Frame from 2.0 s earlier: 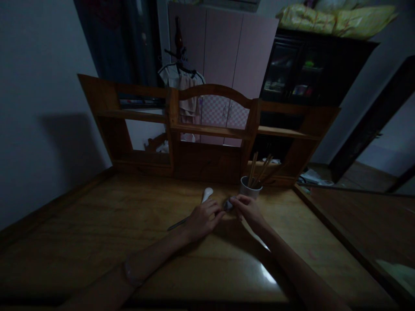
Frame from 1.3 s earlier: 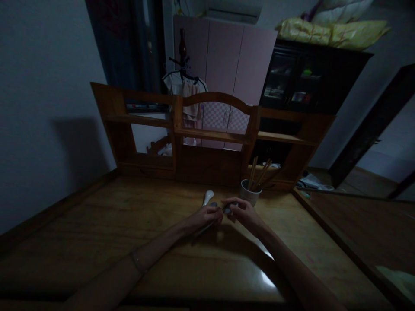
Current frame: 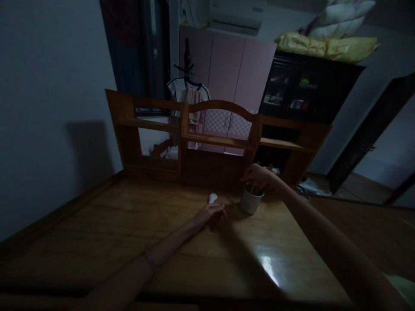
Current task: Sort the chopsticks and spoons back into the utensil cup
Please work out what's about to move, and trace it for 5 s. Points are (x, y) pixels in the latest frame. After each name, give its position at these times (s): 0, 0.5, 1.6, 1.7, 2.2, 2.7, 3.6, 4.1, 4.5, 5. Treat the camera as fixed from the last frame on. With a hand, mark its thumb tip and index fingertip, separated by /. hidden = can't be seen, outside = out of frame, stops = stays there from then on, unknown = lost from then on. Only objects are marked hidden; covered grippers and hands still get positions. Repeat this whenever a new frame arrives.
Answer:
white ceramic soup spoon: (212, 199) (212, 199) (214, 200) (214, 200) (227, 190) (230, 202) (230, 201) (228, 202) stops
left hand: (224, 205)/(225, 216) (222, 200)/(222, 211) (214, 209)/(208, 212) (214, 208)/(209, 211) (219, 200)/(218, 203) (215, 197)/(214, 202) (214, 199)/(213, 200) (211, 200)/(211, 200) (208, 200)/(209, 201) unknown
right hand: (241, 180)/(247, 182) (240, 182)/(247, 182) (228, 216)/(230, 223) (229, 215)/(230, 222) (234, 204)/(230, 200) (234, 205)/(230, 207) (237, 202)/(234, 205) (234, 205)/(231, 207) (232, 208)/(228, 209) (232, 209)/(228, 211)

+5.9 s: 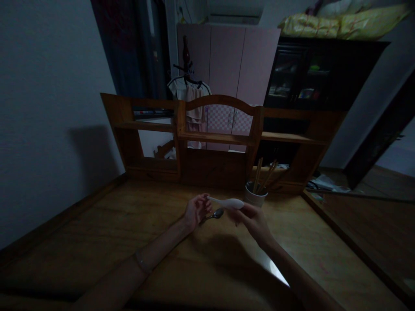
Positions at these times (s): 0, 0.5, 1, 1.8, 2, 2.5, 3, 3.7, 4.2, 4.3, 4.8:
white ceramic soup spoon: (228, 204) (281, 169) (259, 183) (254, 192) stops
long metal spoon: (213, 216) (213, 216) (213, 216) (213, 216) (213, 216) (213, 216) (210, 220) (212, 226) (236, 214) (253, 209) (283, 168)
left hand: (205, 199)/(208, 198) (202, 190)/(209, 197) (205, 191)/(212, 199) (207, 192)/(214, 201) (207, 192)/(214, 201) (203, 191)/(210, 198) stops
right hand: (235, 209)/(233, 210) (285, 169)/(290, 175) (262, 182)/(268, 189) (254, 190)/(257, 195) (258, 178)/(258, 183) (227, 222)/(211, 208) (223, 220)/(218, 220) (227, 220)/(228, 222) (250, 193)/(251, 187) (262, 181)/(262, 177) (299, 142)/(300, 138)

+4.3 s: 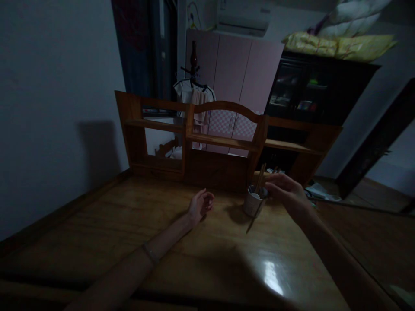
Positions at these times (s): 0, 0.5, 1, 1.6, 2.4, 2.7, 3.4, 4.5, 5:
long metal spoon: (257, 210) (286, 175) (274, 181) (278, 179) (266, 186) (267, 189) (268, 190) (269, 191) (271, 190)
left hand: (206, 190)/(213, 197) (208, 191)/(214, 199) (210, 192)/(216, 200) (210, 193)/(216, 200) (211, 193)/(216, 201) (211, 193)/(216, 201) (211, 193)/(216, 201) (225, 212)/(227, 221) (227, 217)/(228, 224)
right hand: (267, 185)/(267, 181) (302, 152)/(303, 148) (288, 162)/(290, 157) (294, 161)/(296, 157) (271, 179)/(270, 173) (273, 183)/(269, 178) (275, 186)/(271, 181) (275, 181)/(271, 180) (303, 165)/(295, 165)

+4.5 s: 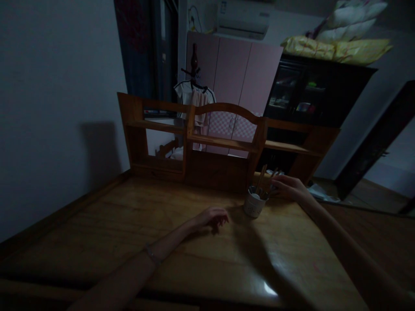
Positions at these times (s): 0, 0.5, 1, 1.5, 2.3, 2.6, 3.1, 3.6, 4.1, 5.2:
left hand: (226, 212)/(227, 221) (228, 217)/(229, 224) (228, 218)/(223, 224) (226, 222)/(216, 226) (229, 222)/(217, 224) (230, 220)/(217, 223) (229, 219)/(219, 225) (228, 219)/(217, 225) (229, 220)/(219, 226) (226, 212)/(221, 221)
right hand: (274, 182)/(271, 181) (302, 166)/(294, 166) (229, 217)/(231, 228) (227, 225)/(228, 237) (229, 219)/(234, 231) (230, 218)/(233, 229) (231, 219)/(233, 229) (231, 224)/(231, 229) (231, 224)/(232, 229) (266, 208)/(275, 197)

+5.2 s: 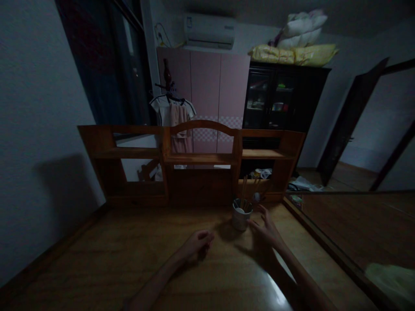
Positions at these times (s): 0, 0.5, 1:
white ceramic soup spoon: (240, 211) (227, 212) hidden
long metal spoon: (254, 202) (239, 200) (185, 215)
white perforated utensil cup: (241, 216) (230, 219) (204, 219)
bunch of wooden chopsticks: (248, 194) (232, 192) (186, 206)
left hand: (213, 235)/(209, 244) (207, 224)/(206, 213) (189, 214)/(196, 212)
right hand: (251, 220)/(260, 207) (227, 224)/(229, 207) (205, 235)/(205, 213)

